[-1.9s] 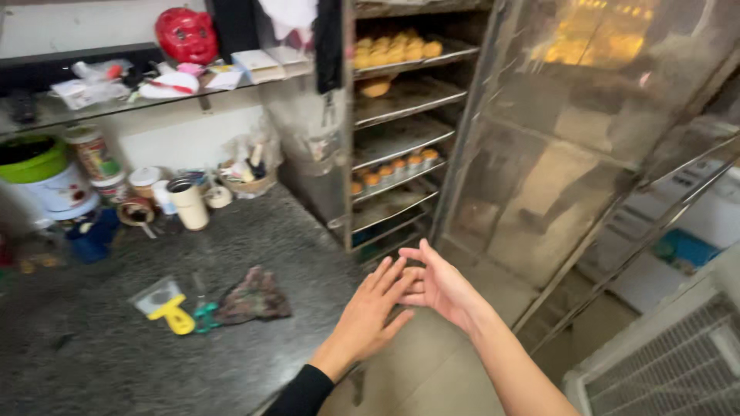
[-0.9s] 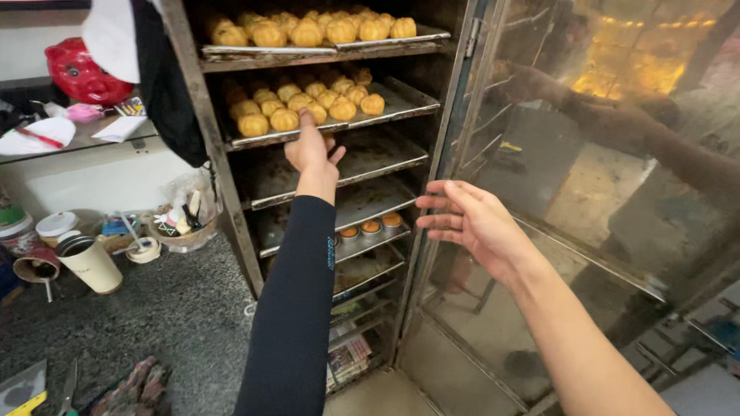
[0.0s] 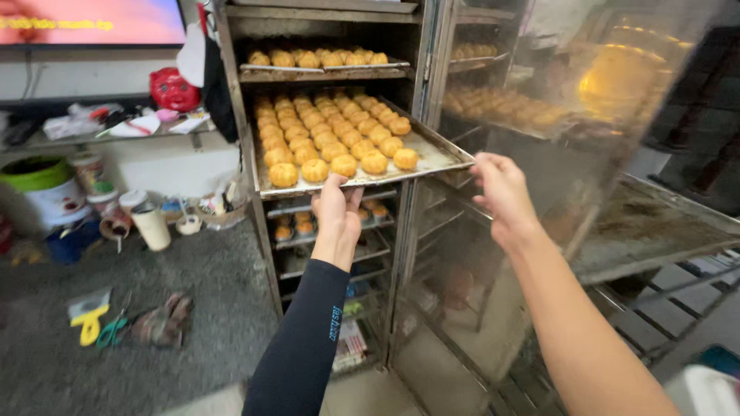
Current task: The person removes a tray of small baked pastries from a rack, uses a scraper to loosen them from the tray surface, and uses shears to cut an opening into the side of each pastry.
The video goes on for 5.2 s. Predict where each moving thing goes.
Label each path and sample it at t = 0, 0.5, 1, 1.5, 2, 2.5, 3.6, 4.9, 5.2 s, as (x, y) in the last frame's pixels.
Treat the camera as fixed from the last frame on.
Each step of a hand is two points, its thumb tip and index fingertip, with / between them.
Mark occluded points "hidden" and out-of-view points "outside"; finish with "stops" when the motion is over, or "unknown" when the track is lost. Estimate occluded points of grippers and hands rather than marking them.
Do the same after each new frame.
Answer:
metal baking tray of pastries: (347, 141) (365, 222) (306, 348) outside outside outside outside stops
scraper with yellow handle: (89, 314) (89, 314) (89, 314) (89, 314) (89, 314) (89, 314) (73, 315) outside outside
small golden pastry: (283, 174) (267, 308) outside outside outside outside outside stops
small golden pastry: (314, 171) (316, 295) outside outside outside outside hidden outside outside
small golden pastry: hidden (359, 280) outside outside outside outside hidden outside outside
small golden pastry: hidden (404, 276) outside outside outside outside outside stops
left hand: (342, 177)/(329, 166) (344, 301)/(336, 274) outside outside outside outside outside outside outside
right hand: (480, 158)/(478, 158) (528, 229)/(508, 244) (454, 323)/(446, 344) outside outside outside (100, 339)/(117, 324) (40, 290)/(38, 299) (29, 306)/(32, 313)

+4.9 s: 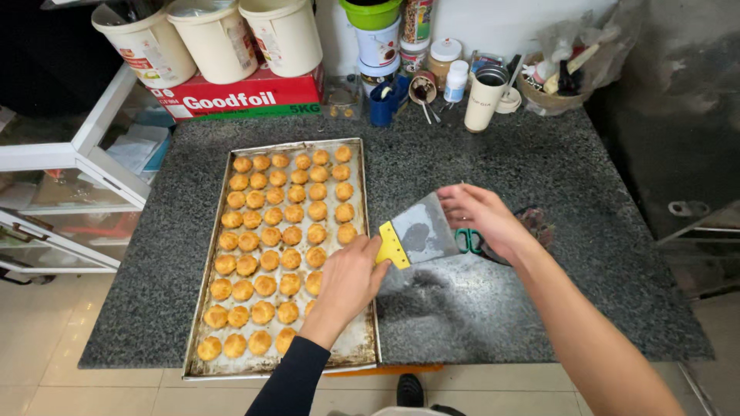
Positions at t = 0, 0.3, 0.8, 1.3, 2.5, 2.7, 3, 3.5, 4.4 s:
scraper with yellow handle: (402, 239) (406, 252) (335, 234) (192, 342) (205, 375) (194, 383) (174, 394) (114, 379) (208, 337)
small golden pastry: (215, 317) (215, 317) (215, 317) (215, 317) (215, 317) (215, 317) (215, 317) (215, 317) (220, 302)
left hand: (388, 263)/(378, 247) (389, 272)/(380, 246) (337, 256)/(316, 240) (197, 369)/(178, 347) (223, 390)/(218, 375) (214, 397)/(208, 377) (194, 408)/(193, 403) (136, 398)/(131, 383) (232, 358)/(226, 353)
right hand: (455, 190)/(441, 195) (438, 205)/(436, 211) (451, 227)/(454, 240) (343, 268)/(340, 262) (260, 390)/(272, 379) (257, 382)/(267, 377) (228, 350)/(225, 326) (220, 340)/(217, 318) (257, 324)/(271, 321)

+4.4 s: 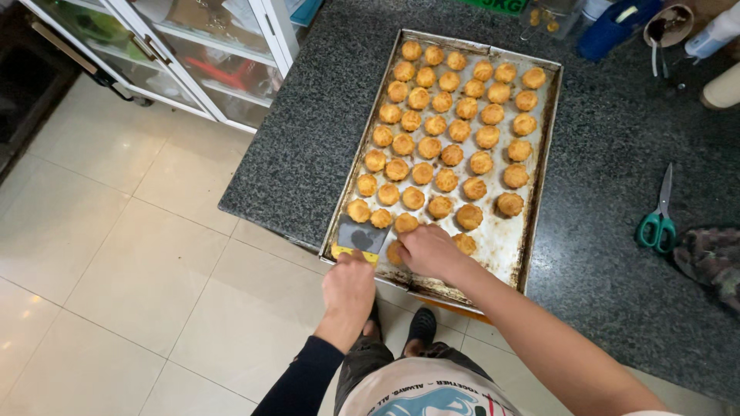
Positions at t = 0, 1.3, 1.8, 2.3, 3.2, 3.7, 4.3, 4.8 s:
scraper with yellow handle: (357, 247) (277, 221) (309, 204) (359, 225) (372, 208) (376, 191) (353, 206) (285, 196)
small golden pastry: (358, 210) (343, 213) (339, 225) stops
small golden pastry: (382, 218) hidden (368, 239) stops
small golden pastry: (367, 185) (367, 185) (367, 185) (367, 185) (371, 179) (375, 172) (356, 183) (344, 197)
small golden pastry: (388, 194) (388, 194) (388, 194) (388, 194) (392, 187) (397, 182) (376, 201) (370, 215)
left hand: (361, 271)/(354, 263) (271, 243)/(271, 225) (302, 225)/(303, 207) (352, 247)/(351, 237) (371, 229)/(365, 208) (374, 211)/(369, 196) (343, 225)/(344, 214) (277, 216)/(276, 207)
right hand: (398, 249)/(410, 251) (356, 225)/(356, 201) (369, 220)/(370, 202) (406, 224)/(409, 216) (408, 229)/(415, 214) (406, 228)/(413, 215) (360, 203)/(368, 173) (367, 174)/(376, 149)

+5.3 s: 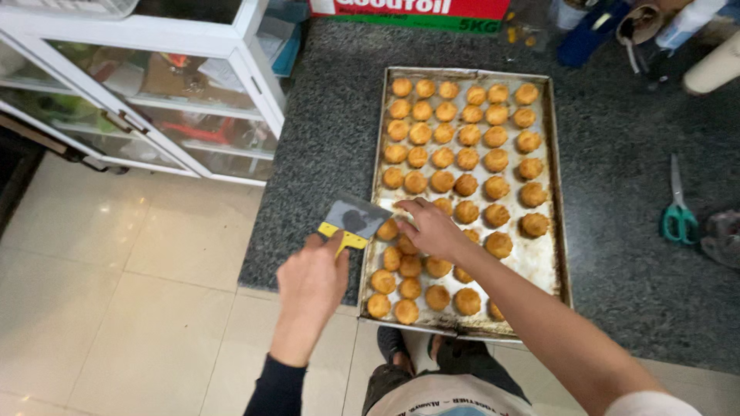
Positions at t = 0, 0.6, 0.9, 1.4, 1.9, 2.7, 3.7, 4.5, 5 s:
scraper with yellow handle: (348, 229) (401, 219) (404, 211) (404, 198) (406, 185) (390, 210) (399, 160) (414, 154) (412, 138)
small golden pastry: (393, 178) (393, 178) (393, 178) (402, 166) (403, 163) (402, 177) hidden hidden hidden
small golden pastry: (415, 181) (415, 181) (415, 181) (424, 171) (426, 168) hidden hidden hidden hidden
small golden pastry: (398, 129) (398, 129) (398, 129) (398, 129) (398, 129) (398, 129) (398, 129) (398, 129) (407, 117)
left hand: (345, 254)/(341, 235) (398, 241)/(395, 227) (407, 233)/(396, 223) (407, 219)/(398, 199) (409, 203)/(401, 183) (383, 225)/(382, 217) (398, 182)/(390, 165) (415, 172)/(409, 165) (414, 153)/(407, 140)
right hand: (397, 227)/(400, 207) (439, 235)/(440, 214) (434, 227)/(435, 212) (433, 223)/(436, 211) (432, 224)/(435, 212) (401, 194)/(403, 172) (425, 187)/(424, 171) (437, 193)/(437, 180) (426, 193)/(430, 177)

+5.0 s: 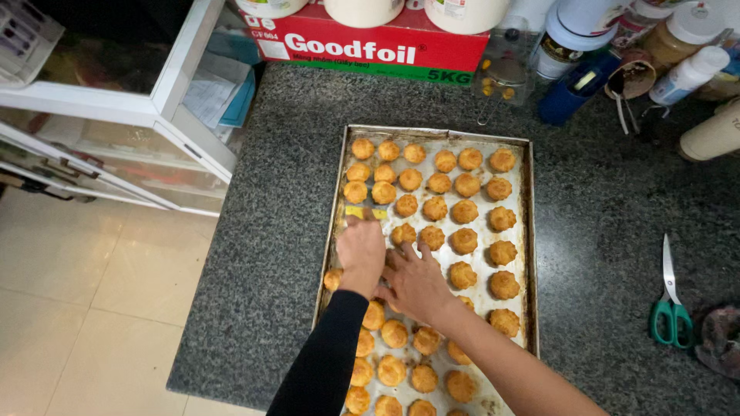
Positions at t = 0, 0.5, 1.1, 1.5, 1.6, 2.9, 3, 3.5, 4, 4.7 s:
scraper with yellow handle: (367, 210) (348, 239) (266, 241) (281, 220) (286, 215) (343, 198) (336, 208) (291, 286) outside outside
small golden pastry: (356, 192) (348, 217) (330, 247) (330, 247) (330, 247) hidden hidden hidden hidden hidden
small golden pastry: (383, 193) (377, 224) (376, 239) (376, 239) hidden hidden hidden hidden hidden hidden
small golden pastry: (358, 172) (358, 172) (358, 172) (353, 200) (356, 219) hidden hidden hidden hidden hidden
small golden pastry: (362, 148) (362, 148) (362, 148) (362, 148) (362, 148) (361, 179) (356, 185) (372, 184) stops
left hand: (368, 227)/(361, 211) (340, 260)/(340, 245) (255, 270)/(261, 249) (280, 252)/(276, 227) (284, 245)/(280, 221) (336, 216)/(336, 220) (328, 227)/(328, 230) (290, 322)/(274, 287) outside outside
right hand: (374, 291)/(381, 266) (366, 231)/(379, 195) (361, 204)/(360, 179) (349, 215)/(350, 185) (353, 236)/(348, 200) (365, 221)/(362, 196) (363, 217)/(362, 193) (409, 248)/(410, 222) (472, 346)/(480, 332) (469, 404)/(492, 356)

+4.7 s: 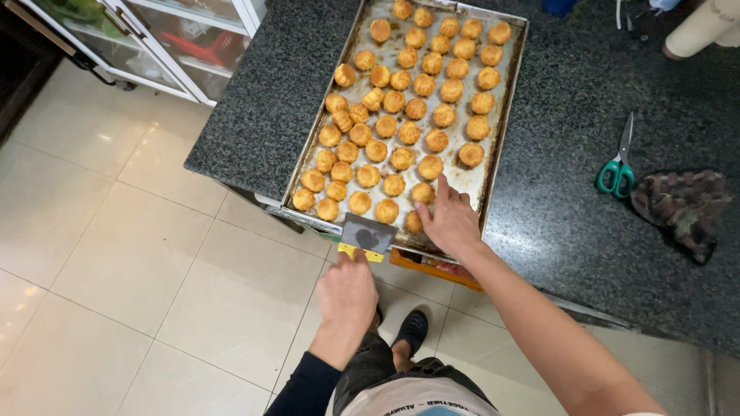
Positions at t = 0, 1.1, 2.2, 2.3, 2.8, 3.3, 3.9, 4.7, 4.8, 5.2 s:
scraper with yellow handle: (364, 245) (371, 220) (354, 230) (342, 239) (311, 176) (366, 187) (377, 188) (383, 172) (385, 168) (384, 155)
small golden pastry: (360, 202) (357, 199) (355, 201) (347, 206) (340, 207) (340, 207) (340, 207) (340, 207) hidden hidden
small golden pastry: (386, 210) (383, 207) (365, 191) (363, 189) (360, 194) hidden hidden hidden hidden hidden
small golden pastry: (368, 176) (368, 176) (368, 176) (368, 176) (368, 176) (368, 176) (368, 176) (375, 141) (377, 140) (375, 129)
small golden pastry: (393, 185) (393, 185) (393, 185) (393, 185) (393, 185) (393, 185) (393, 185) (398, 144) (399, 143) (397, 133)
left hand: (359, 277)/(356, 260) (369, 243)/(364, 227) (346, 258)/(347, 240) (326, 256)/(330, 248) (304, 201)/(303, 182) (359, 208)/(358, 199) (380, 210)/(376, 210) (382, 195)/(379, 195) (390, 184)/(387, 186) (385, 170)/(381, 168)
right hand: (418, 203)/(445, 174) (417, 202)/(444, 170) (369, 214)/(364, 187) (368, 215)/(363, 183) (371, 196)/(364, 178) (456, 173)/(466, 159) (443, 177)/(466, 157) (441, 174)/(459, 156) (439, 176)/(459, 158) (434, 180)/(458, 159)

